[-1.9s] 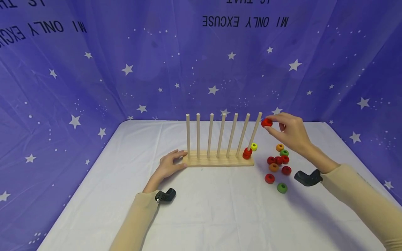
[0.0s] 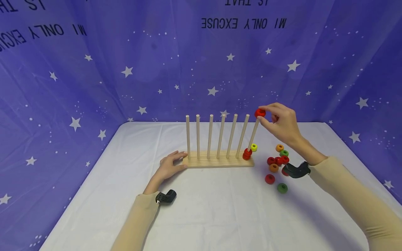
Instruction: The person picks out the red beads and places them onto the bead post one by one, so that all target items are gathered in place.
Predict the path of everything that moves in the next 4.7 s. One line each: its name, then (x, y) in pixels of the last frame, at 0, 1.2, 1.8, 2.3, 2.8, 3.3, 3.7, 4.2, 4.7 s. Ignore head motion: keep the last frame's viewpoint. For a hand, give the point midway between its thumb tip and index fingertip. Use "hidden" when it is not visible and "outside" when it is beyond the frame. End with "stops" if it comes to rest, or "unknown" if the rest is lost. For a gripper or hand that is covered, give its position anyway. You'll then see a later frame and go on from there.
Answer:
red bead: (260, 113) (258, 116) (256, 121) (255, 126) (254, 131) (253, 136) (252, 139) (250, 145) (249, 148)
right hand: (259, 113) (256, 117) (256, 123) (254, 127) (253, 132) (252, 137) (251, 141) (249, 148) (249, 150)

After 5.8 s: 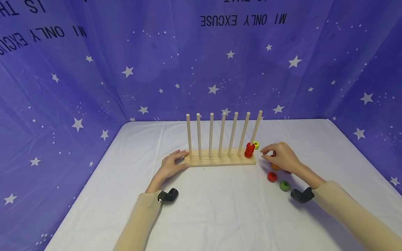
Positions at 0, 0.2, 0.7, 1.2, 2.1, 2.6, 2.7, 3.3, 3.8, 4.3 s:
red bead: (272, 176) (272, 176) (272, 176) (272, 176) (272, 176) (272, 176) (272, 176) (271, 175) (272, 169) (272, 160)
right hand: (262, 155) (265, 159) (272, 167) (272, 172) (271, 178) (270, 178) (271, 178) (270, 177) (271, 171) (272, 162)

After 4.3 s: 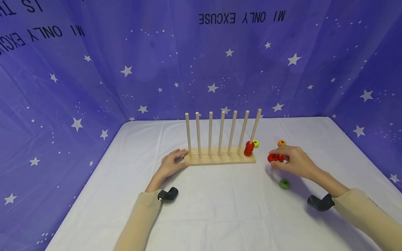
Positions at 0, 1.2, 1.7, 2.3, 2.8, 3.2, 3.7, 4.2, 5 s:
red bead: (272, 158) (269, 139) (268, 131) (269, 116) (267, 111) (264, 109) (260, 108) (259, 109) (258, 113)
right hand: (272, 160) (268, 141) (266, 132) (269, 118) (267, 112) (264, 110) (260, 109) (258, 109) (257, 113)

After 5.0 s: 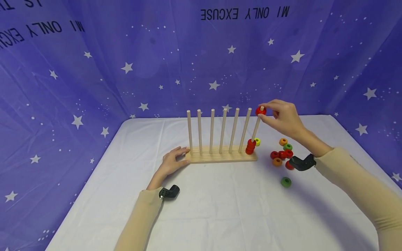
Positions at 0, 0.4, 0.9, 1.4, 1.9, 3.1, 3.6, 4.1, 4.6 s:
red bead: (261, 111) (260, 115) (259, 119) (258, 123) (256, 130) (253, 138) stops
right hand: (260, 112) (259, 116) (258, 120) (257, 125) (254, 131) (253, 140) (253, 141) (256, 141) (266, 145)

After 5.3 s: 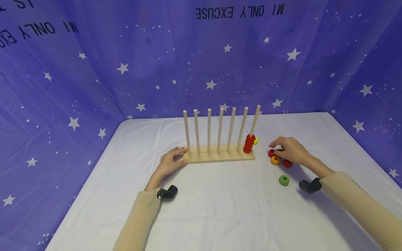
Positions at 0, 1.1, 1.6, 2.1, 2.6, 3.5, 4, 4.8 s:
red bead: (271, 153) (272, 153) (271, 153) (271, 152) (271, 146) (271, 136) (271, 129) (269, 118)
right hand: (273, 150) (272, 153) (271, 154) (271, 153) (271, 147) (271, 136) (272, 130) (270, 119)

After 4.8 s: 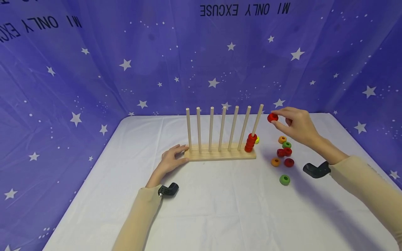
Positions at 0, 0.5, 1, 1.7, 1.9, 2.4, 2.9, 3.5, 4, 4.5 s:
red bead: (273, 118) (271, 111) (271, 105) (265, 104) (265, 104) (261, 106) (260, 108) (259, 111) (258, 115) (256, 123)
right hand: (273, 119) (272, 111) (271, 105) (265, 103) (264, 104) (261, 106) (260, 108) (259, 112) (258, 116) (256, 124)

